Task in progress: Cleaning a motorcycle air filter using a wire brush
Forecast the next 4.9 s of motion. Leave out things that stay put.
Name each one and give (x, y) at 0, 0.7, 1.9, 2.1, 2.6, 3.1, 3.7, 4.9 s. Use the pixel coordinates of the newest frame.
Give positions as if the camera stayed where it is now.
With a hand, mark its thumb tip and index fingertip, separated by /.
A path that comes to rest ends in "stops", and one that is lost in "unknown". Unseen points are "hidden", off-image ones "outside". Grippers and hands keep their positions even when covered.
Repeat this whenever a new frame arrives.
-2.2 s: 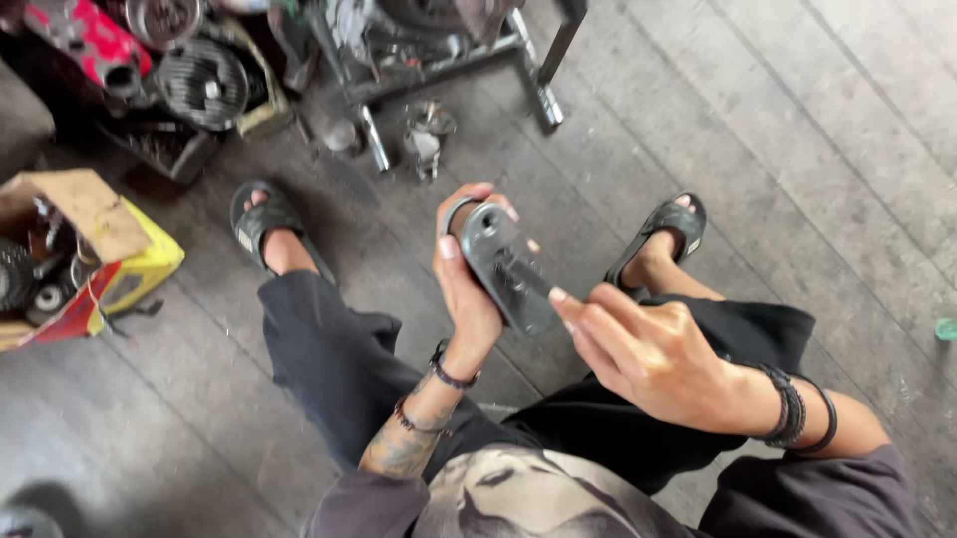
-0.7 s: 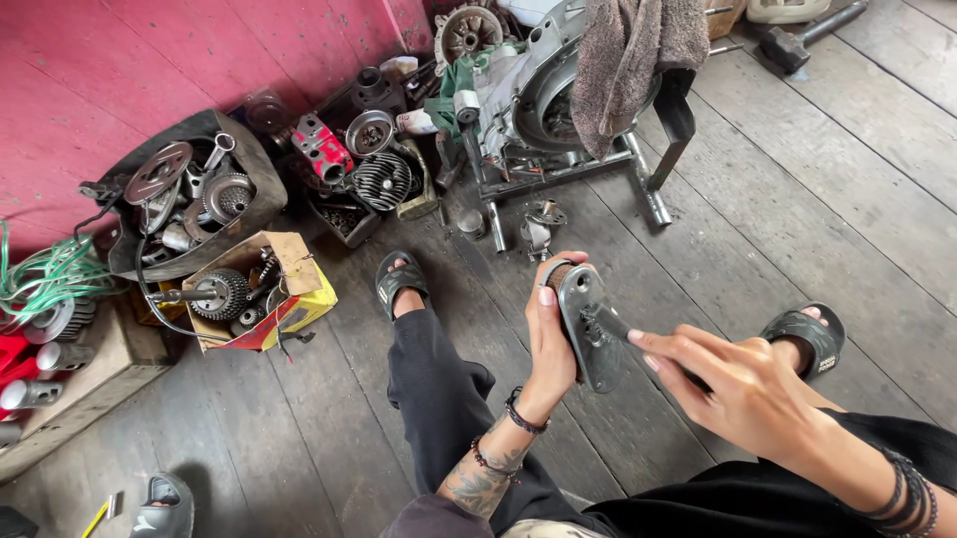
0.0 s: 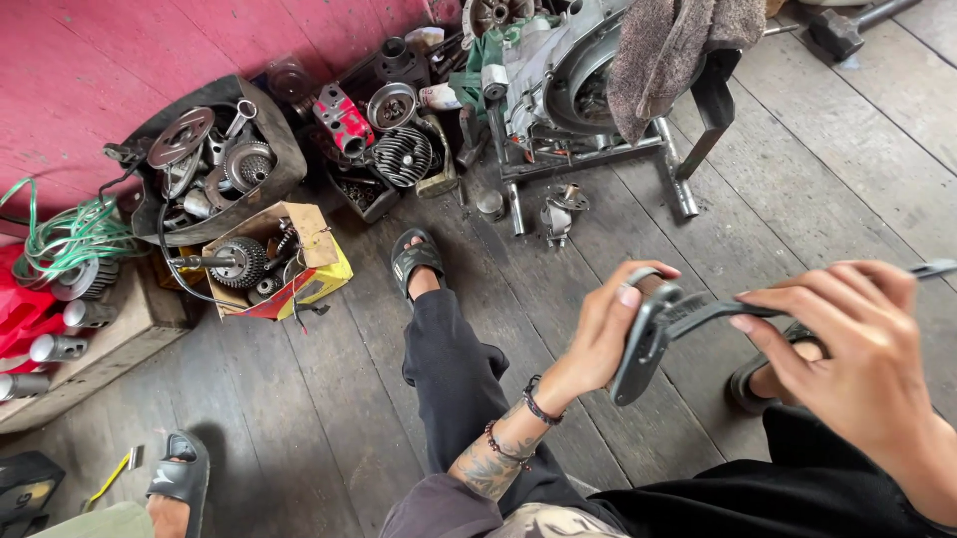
oval metal air filter: (644, 338) (630, 326) (604, 309) (602, 304) (612, 310) (614, 314) (612, 306) (595, 304)
dark-handled wire brush: (785, 305) (775, 311) (713, 348) (713, 342) (724, 341) (727, 350) (723, 350) (695, 348)
left hand: (630, 290)/(673, 275) (610, 271)/(655, 269) (566, 281)/(609, 255) (566, 280)/(605, 252) (578, 277)/(617, 256) (582, 271)/(623, 258) (580, 268)/(617, 252) (551, 286)/(585, 251)
right hand: (734, 315)/(746, 305) (693, 315)/(726, 323) (666, 340)/(695, 342) (674, 332)/(711, 352) (677, 331)/(716, 346) (682, 341)/(723, 350) (678, 347)/(726, 362) (676, 344)/(673, 332)

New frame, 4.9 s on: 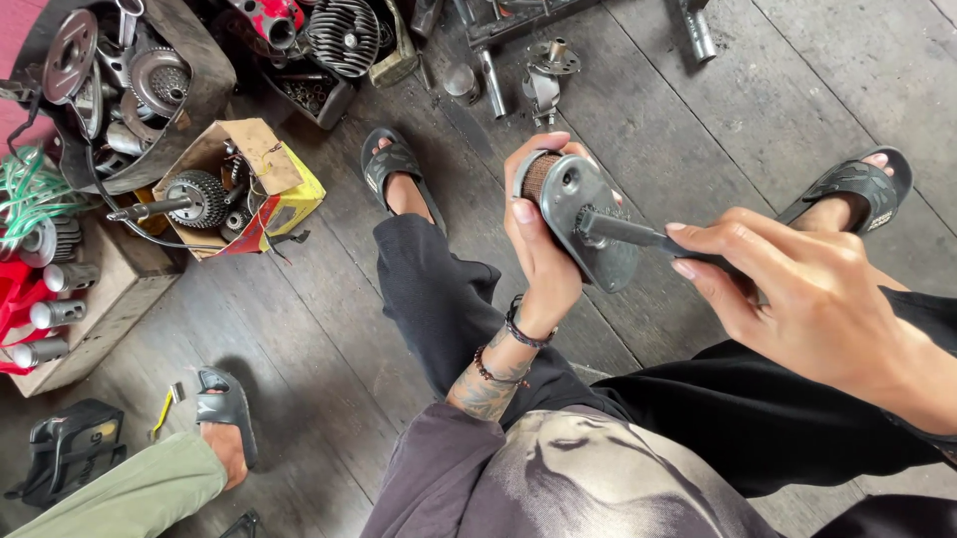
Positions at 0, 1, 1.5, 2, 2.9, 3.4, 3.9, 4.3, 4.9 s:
oval metal air filter: (580, 220) (601, 227) (603, 230) (615, 228) (623, 240) (606, 223) (619, 225) (617, 229) (613, 231)
dark-handled wire brush: (710, 254) (719, 282) (720, 266) (745, 278) (765, 225) (722, 271) (708, 280) (709, 287) (718, 285)
left hand: (519, 207)/(563, 147) (551, 181)/(612, 147) (549, 181)/(613, 148) (562, 188)/(622, 151) (581, 177)/(650, 166) (552, 192)/(604, 147) (563, 212)/(607, 149) stops
right hand: (687, 251)/(683, 236) (691, 284)/(692, 258) (691, 262)/(692, 242) (728, 270)/(724, 253) (688, 221)/(719, 236) (693, 262)/(716, 260) (686, 268)/(694, 272) (676, 277)/(695, 280) (685, 272)/(710, 273)

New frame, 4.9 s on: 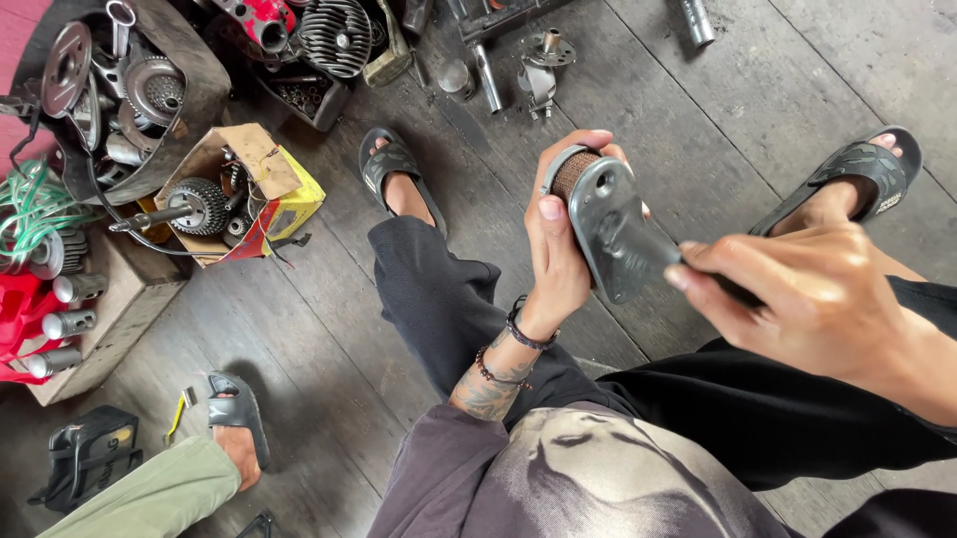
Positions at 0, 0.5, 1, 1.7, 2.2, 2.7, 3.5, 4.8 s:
oval metal air filter: (604, 226) (590, 225) (590, 228) (639, 241) (666, 254) (666, 258) (661, 253) (651, 248)
dark-handled wire brush: (715, 276) (868, 204) (861, 131) (856, 207) (833, 214) (821, 232) (812, 288) (824, 233)
left hand: (549, 205)/(601, 144) (538, 158)/(617, 135) (542, 157)/(621, 142) (601, 165)/(680, 167) (633, 183)/(702, 183) (636, 187)/(703, 189) (623, 189)/(692, 181) (608, 189)/(672, 170)
right hand: (680, 265)/(706, 265) (855, 153)/(820, 133) (863, 203)/(825, 108) (855, 219)/(823, 203) (756, 229)/(764, 230) (721, 249)/(728, 244) (746, 276)/(765, 256) (759, 237)/(769, 225)

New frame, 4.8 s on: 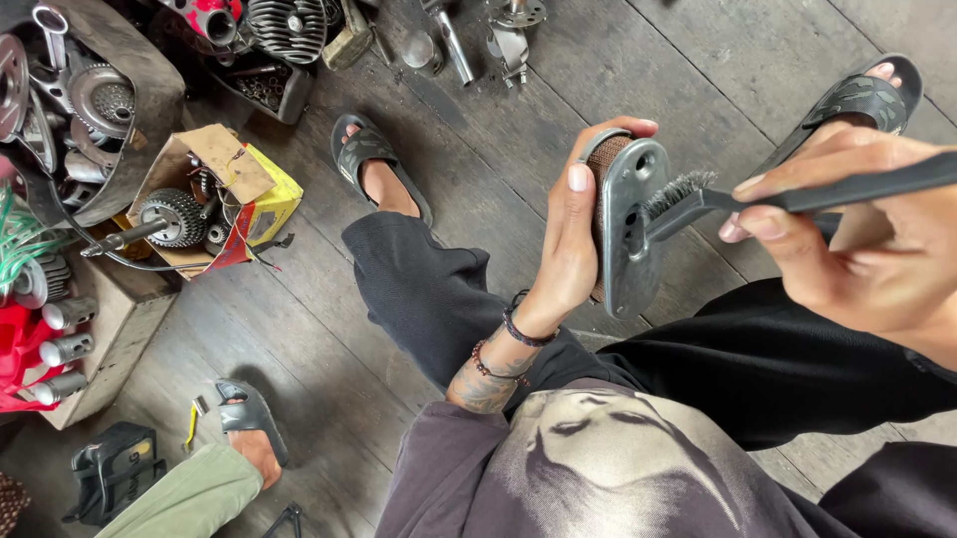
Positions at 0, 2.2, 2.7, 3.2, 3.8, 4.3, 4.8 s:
oval metal air filter: (630, 226) (597, 223) (589, 221) (592, 223) (614, 234) stops
dark-handled wire brush: (815, 194) (820, 201) (768, 264) (771, 251) (832, 140) (771, 158) (724, 185)
left hand: (576, 168)/(646, 136) (542, 145)/(632, 130) (529, 144)/(625, 129) (533, 144)/(629, 133) (580, 156)/(672, 146) (591, 154)/(671, 146) (584, 152)/(662, 142)
right hand: (744, 204)/(755, 189) (921, 276)/(829, 211) (763, 260)/(702, 286) (775, 237)/(714, 270) (883, 131)/(885, 98) (738, 167)/(724, 176) (695, 210)/(681, 214)

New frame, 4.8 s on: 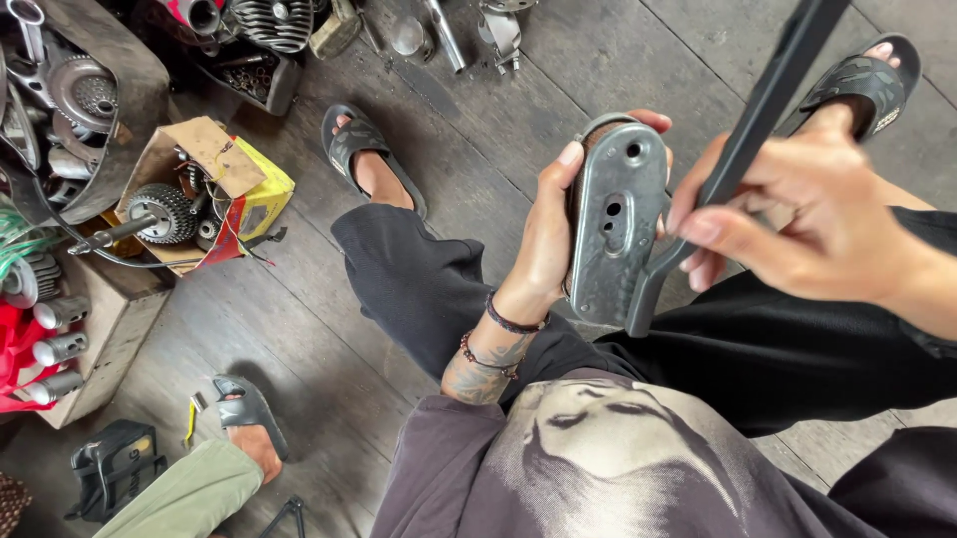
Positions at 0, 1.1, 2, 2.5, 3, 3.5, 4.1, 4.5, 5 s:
oval metal air filter: (616, 223) (613, 220) (617, 223) (626, 226) (645, 233) stops
dark-handled wire brush: (727, 170) (739, 157) (778, 133) (724, 170) (806, 99) (822, 87) (837, 73) (805, 137) (788, 151)
left hand: (580, 138)/(662, 126) (571, 138)/(656, 125) (583, 140)/(665, 132) (596, 143)/(676, 138) (619, 153)/(696, 147) (621, 158)/(692, 146) (620, 157)/(695, 147) (625, 167)/(698, 148) (613, 162)/(691, 150)
right hand: (697, 196)/(682, 202) (708, 174)/(695, 184) (757, 123)/(741, 133) (685, 216)/(681, 220) (815, 65)/(790, 84) (872, 43)/(812, 63) (868, 14)/(808, 125) (835, 75)/(804, 98) (756, 153)/(732, 160)

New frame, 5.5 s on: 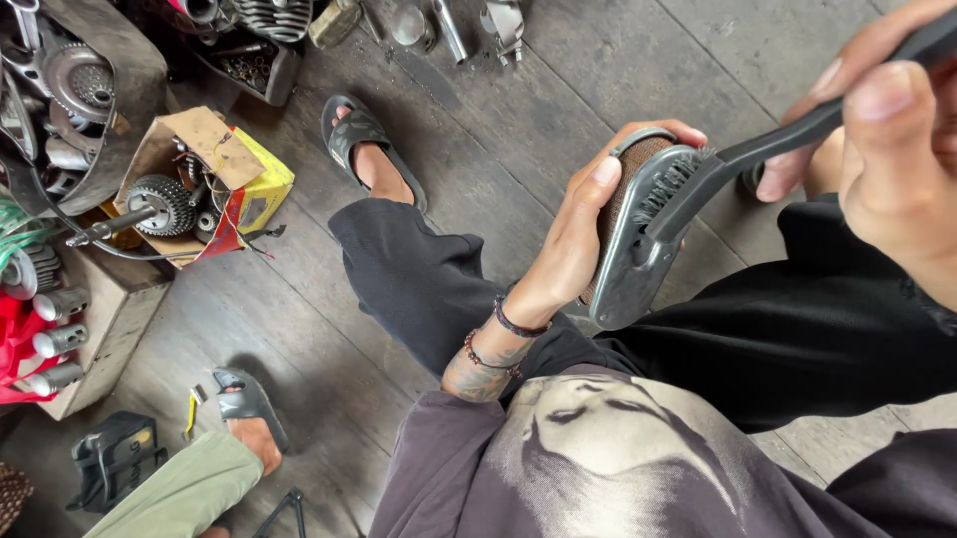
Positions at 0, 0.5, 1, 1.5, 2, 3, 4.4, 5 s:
oval metal air filter: (643, 230) (625, 222) (618, 224) (620, 218) (618, 215) (600, 217) (599, 207) (589, 206)
dark-handled wire brush: (815, 127) (742, 188) (782, 176) (803, 195) (799, 220) hidden (781, 180) (768, 192)
left hand: (613, 157)/(693, 148) (584, 142)/(660, 134) (568, 154)/(646, 131) (569, 155)/(640, 127) (567, 162)/(632, 126) (554, 150)/(629, 122) (549, 162)/(609, 117) (532, 166)/(592, 117)
right hand: (824, 92)/(789, 108) (696, 238)/(669, 232) (747, 172)/(733, 176) (854, 163)/(819, 166) (835, 212)/(799, 198) (842, 177)/(813, 157) (723, 198)/(788, 148) (710, 203)/(789, 182)

